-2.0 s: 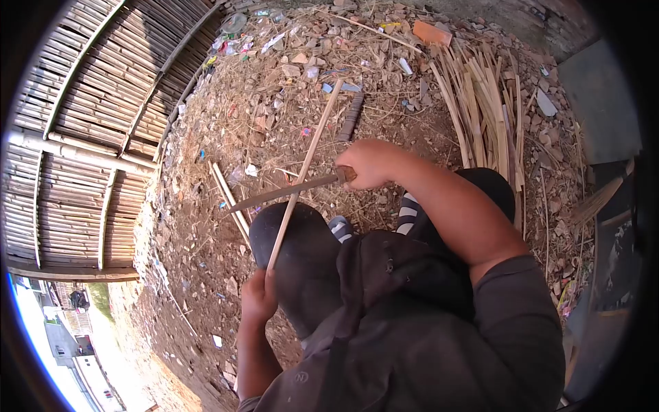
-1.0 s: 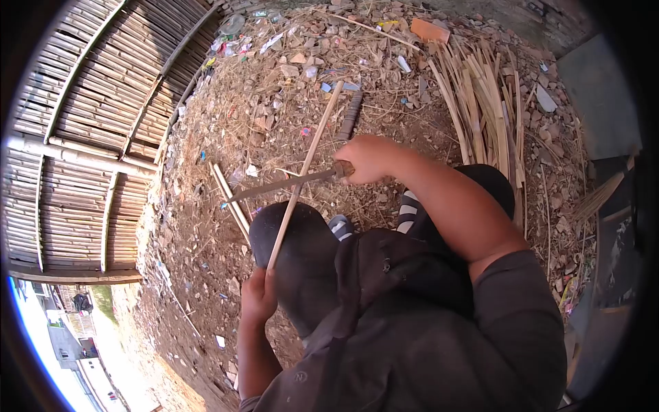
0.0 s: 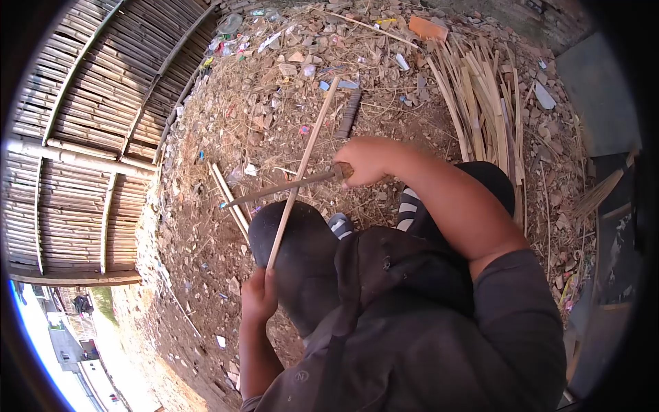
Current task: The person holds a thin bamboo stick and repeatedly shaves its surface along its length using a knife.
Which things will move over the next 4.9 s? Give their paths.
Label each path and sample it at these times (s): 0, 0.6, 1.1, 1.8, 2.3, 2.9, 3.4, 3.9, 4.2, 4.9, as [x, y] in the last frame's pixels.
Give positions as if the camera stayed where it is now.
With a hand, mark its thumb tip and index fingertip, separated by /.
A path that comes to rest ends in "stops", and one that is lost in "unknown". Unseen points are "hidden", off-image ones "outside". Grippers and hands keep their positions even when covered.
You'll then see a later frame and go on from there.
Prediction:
long knife with wooden handle: [295, 184] [306, 133] [297, 143] [312, 117] [308, 121] [295, 186] [294, 176] [294, 166] [325, 106] [292, 177]
right hand: [349, 188]/[349, 169] [350, 162]/[354, 147] [348, 169]/[351, 154] [352, 152]/[360, 135] [349, 153]/[358, 142] [349, 187]/[346, 169] [346, 178]/[350, 163] [351, 177]/[348, 161] [354, 142]/[361, 132] [347, 179]/[347, 165]

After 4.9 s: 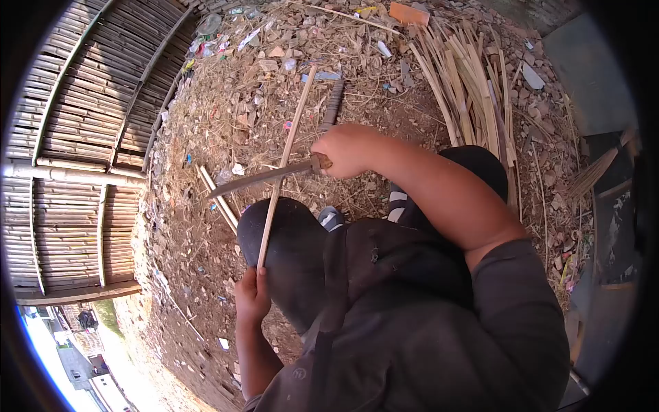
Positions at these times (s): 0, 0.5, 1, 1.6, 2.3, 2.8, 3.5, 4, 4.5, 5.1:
long knife with wooden handle: [274, 174] [272, 164] [271, 166] [274, 181] [294, 104] [297, 103] [275, 163] [274, 156] [274, 184] [291, 112]
right hand: [330, 173]/[330, 157] [328, 171]/[329, 154] [330, 169]/[329, 153] [330, 177]/[326, 160] [332, 137]/[340, 123] [336, 136]/[339, 125] [332, 166]/[336, 151] [332, 159]/[337, 142] [331, 187]/[332, 164] [337, 146]/[340, 133]

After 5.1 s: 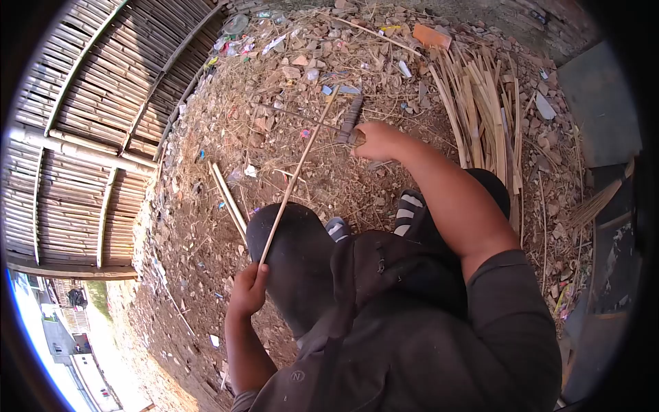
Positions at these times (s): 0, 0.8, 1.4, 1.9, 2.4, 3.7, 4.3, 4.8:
long knife with wooden handle: [314, 122] [294, 178] [292, 172] [294, 172] [295, 165] [295, 152] [296, 164] [297, 159]
right hand: [355, 158]/[358, 146] [347, 185]/[348, 167] [345, 181]/[347, 167] [349, 180]/[349, 165] [350, 176]/[351, 162] [350, 170]/[354, 157] [350, 175]/[350, 158] [350, 175]/[353, 163]

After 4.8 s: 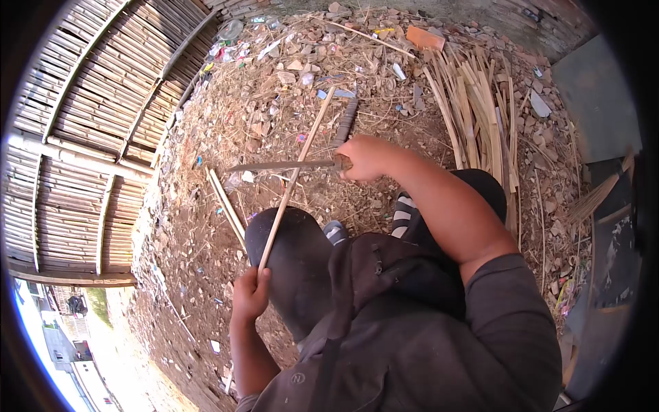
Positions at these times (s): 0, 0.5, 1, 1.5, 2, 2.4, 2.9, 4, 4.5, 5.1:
long knife with wooden handle: [292, 164] [294, 159] [302, 144] [296, 153] [296, 146] [305, 132] [302, 139] [290, 182] [289, 179] [291, 168]
right hand: [346, 179]/[348, 166] [346, 175]/[346, 160] [346, 168]/[349, 155] [345, 172]/[346, 159] [344, 167]/[345, 154] [349, 160]/[353, 147] [345, 166]/[347, 149] [343, 187]/[344, 173] [344, 187]/[344, 171] [343, 179]/[346, 165]

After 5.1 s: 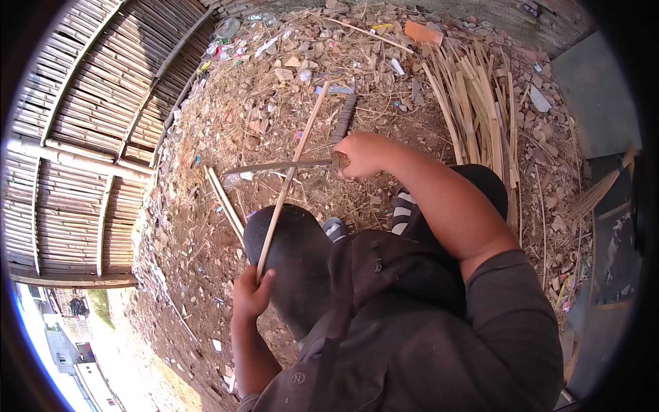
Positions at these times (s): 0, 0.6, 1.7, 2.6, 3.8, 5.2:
long knife with wooden handle: [288, 165] [297, 142] [299, 138] [304, 131] [289, 167] [293, 149]
right hand: [342, 175]/[345, 162] [345, 164]/[348, 151] [348, 162]/[349, 147] [346, 159]/[347, 146] [345, 176]/[345, 161] [345, 160]/[347, 151]

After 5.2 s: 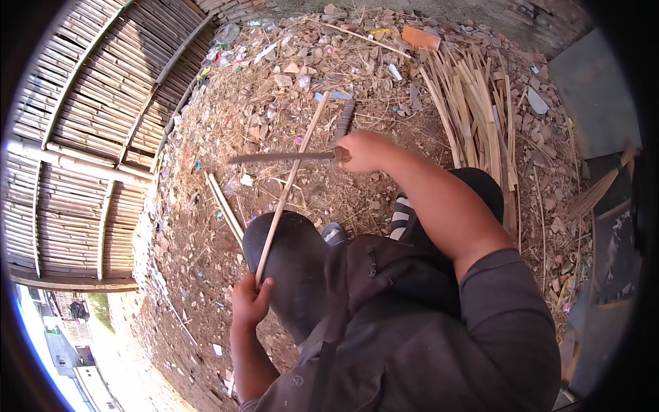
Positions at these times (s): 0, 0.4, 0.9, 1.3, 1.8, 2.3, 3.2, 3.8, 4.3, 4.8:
thin bamboo stick: [289, 182] [290, 171] [320, 179] [302, 189] [312, 189] [302, 186] [305, 182] [310, 183] [309, 185] [300, 175]
long knife with wooden handle: [291, 156] [361, 68] [339, 71] [330, 56] [300, 164] [291, 162] [289, 183] [334, 99] [347, 100] [302, 139]
left hand: [270, 279]/[258, 291] [262, 269]/[258, 284] [272, 291]/[259, 287] [267, 322]/[264, 330] [274, 299]/[271, 309] [271, 298]/[269, 309] [269, 294]/[266, 305] [264, 290]/[261, 301] stops
right hand: [343, 166]/[345, 157] [353, 105]/[356, 113] [341, 118]/[343, 119] [349, 113]/[359, 106] [347, 174]/[348, 160] [347, 172]/[346, 161] [355, 171]/[347, 160] [371, 131]/[372, 122] [371, 134]/[375, 121] [353, 158]/[356, 149]

